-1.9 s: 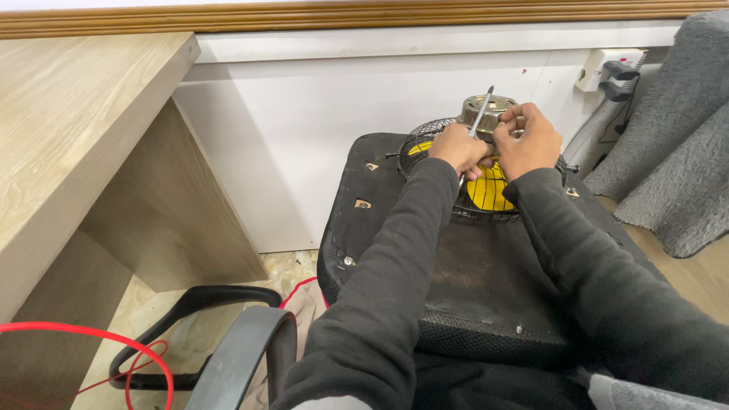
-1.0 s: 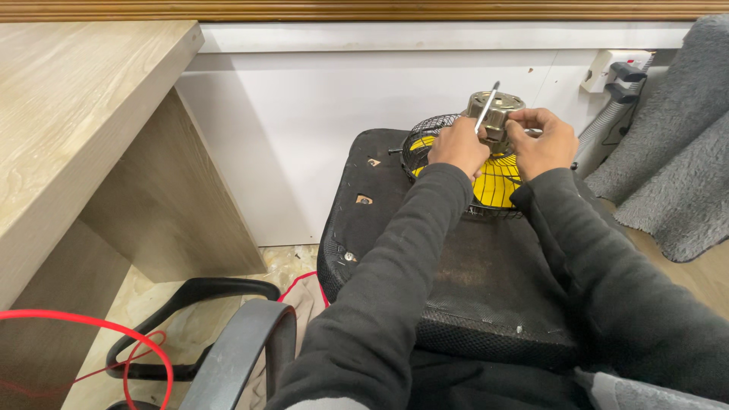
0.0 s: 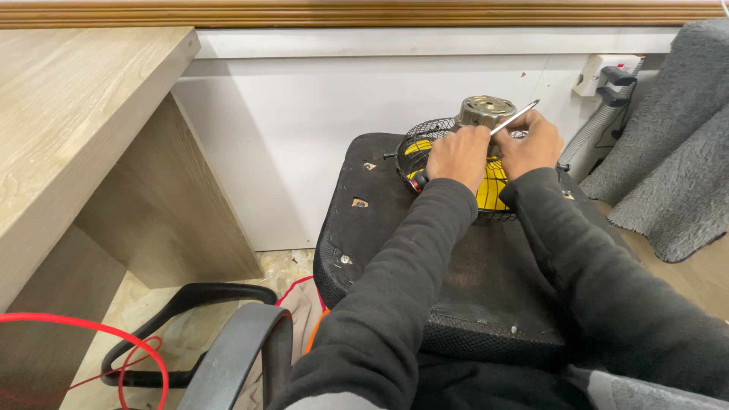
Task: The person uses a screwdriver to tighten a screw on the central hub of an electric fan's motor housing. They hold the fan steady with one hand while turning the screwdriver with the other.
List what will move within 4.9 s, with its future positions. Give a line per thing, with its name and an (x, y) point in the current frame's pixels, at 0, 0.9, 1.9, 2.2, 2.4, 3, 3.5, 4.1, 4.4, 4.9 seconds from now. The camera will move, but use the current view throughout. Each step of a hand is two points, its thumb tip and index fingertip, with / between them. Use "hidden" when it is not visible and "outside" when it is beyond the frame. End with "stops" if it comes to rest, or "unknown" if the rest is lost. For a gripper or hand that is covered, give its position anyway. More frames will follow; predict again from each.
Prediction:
screwdriver with red and black handle: (474, 143) (473, 143) (473, 139) (473, 140) (473, 140) (472, 141) (471, 139) (469, 141) (438, 136) (403, 152)
left hand: (477, 141)/(477, 141) (476, 146)/(476, 140) (475, 145)/(478, 128) (474, 144)/(475, 134) (476, 144)/(475, 133) (475, 142)/(474, 136) (479, 136)/(473, 136) (479, 138)/(473, 134) (453, 125)/(451, 128) (416, 142)/(411, 141)
right hand: (498, 126)/(511, 129) (582, 164)/(580, 156) (481, 236)/(485, 217) (464, 233)/(474, 214) (459, 232)/(464, 214) (451, 234)/(452, 220) (447, 234)/(454, 227) (450, 232)/(455, 228) (472, 192)/(473, 185) (505, 164)/(508, 166)

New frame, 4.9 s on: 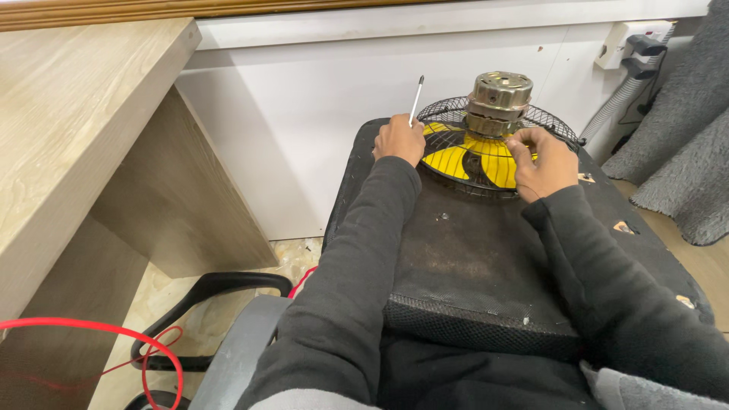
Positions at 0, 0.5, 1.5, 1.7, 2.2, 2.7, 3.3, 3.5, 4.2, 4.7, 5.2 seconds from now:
electric fan with yellow blades, black cage and metal motor: (497, 137) (493, 146) (499, 155) (499, 156) (500, 155) (496, 154) (492, 155) (492, 158) (495, 155) (500, 152) (488, 161)
screwdriver with red and black handle: (407, 137) (441, 157) (465, 119) (464, 119) (464, 118) (458, 122) (460, 119) (459, 120) (458, 120) (445, 116) (391, 134)
left hand: (420, 125)/(415, 125) (464, 153)/(448, 154) (503, 144)/(473, 117) (507, 144)/(472, 117) (510, 144)/(474, 121) (496, 144)/(470, 132) (498, 144)/(469, 136) (497, 145)/(468, 135) (497, 145)/(470, 136) (467, 121)/(460, 108) (409, 126)/(404, 133)
right hand: (513, 145)/(516, 147) (554, 138)/(551, 144) (557, 107)/(555, 111) (557, 108)/(556, 111) (564, 107)/(563, 112) (558, 111)/(558, 105) (510, 116)/(515, 110) (510, 121)/(514, 116) (540, 123)/(534, 116) (587, 155)/(589, 151) (575, 166)/(574, 164)

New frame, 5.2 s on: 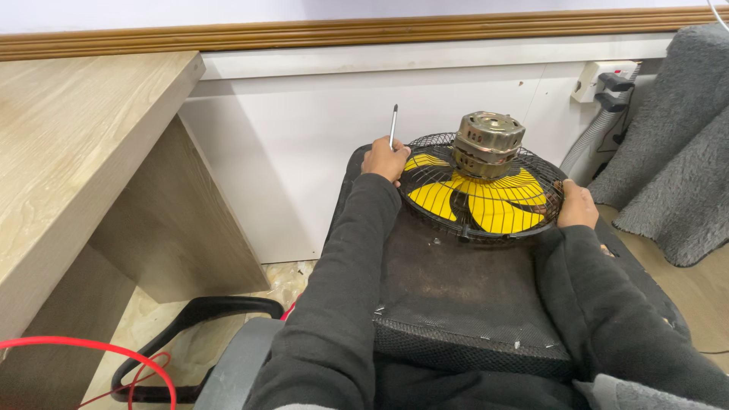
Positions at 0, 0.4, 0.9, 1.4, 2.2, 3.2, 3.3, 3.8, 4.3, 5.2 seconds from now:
screwdriver with red and black handle: (390, 154) (384, 152) (404, 113) (452, 124) (582, 68) (559, 66) (558, 67) (547, 71) (524, 79) (518, 76)
left hand: (407, 146)/(402, 153) (397, 145)/(393, 151) (409, 79)/(420, 91) (426, 113)/(435, 113) (485, 115)/(484, 108) (490, 159)/(503, 134) (486, 159)/(504, 132) (484, 160)/(500, 134) (491, 159)/(499, 135) (502, 147)/(497, 134)
right hand: (566, 186)/(565, 184) (568, 185)/(567, 185) (525, 139)/(520, 133) (501, 133)/(501, 123) (567, 66)/(567, 60) (552, 61)/(554, 47) (552, 62)/(553, 47) (537, 67)/(541, 48) (511, 98)/(506, 97) (506, 111)/(509, 109)

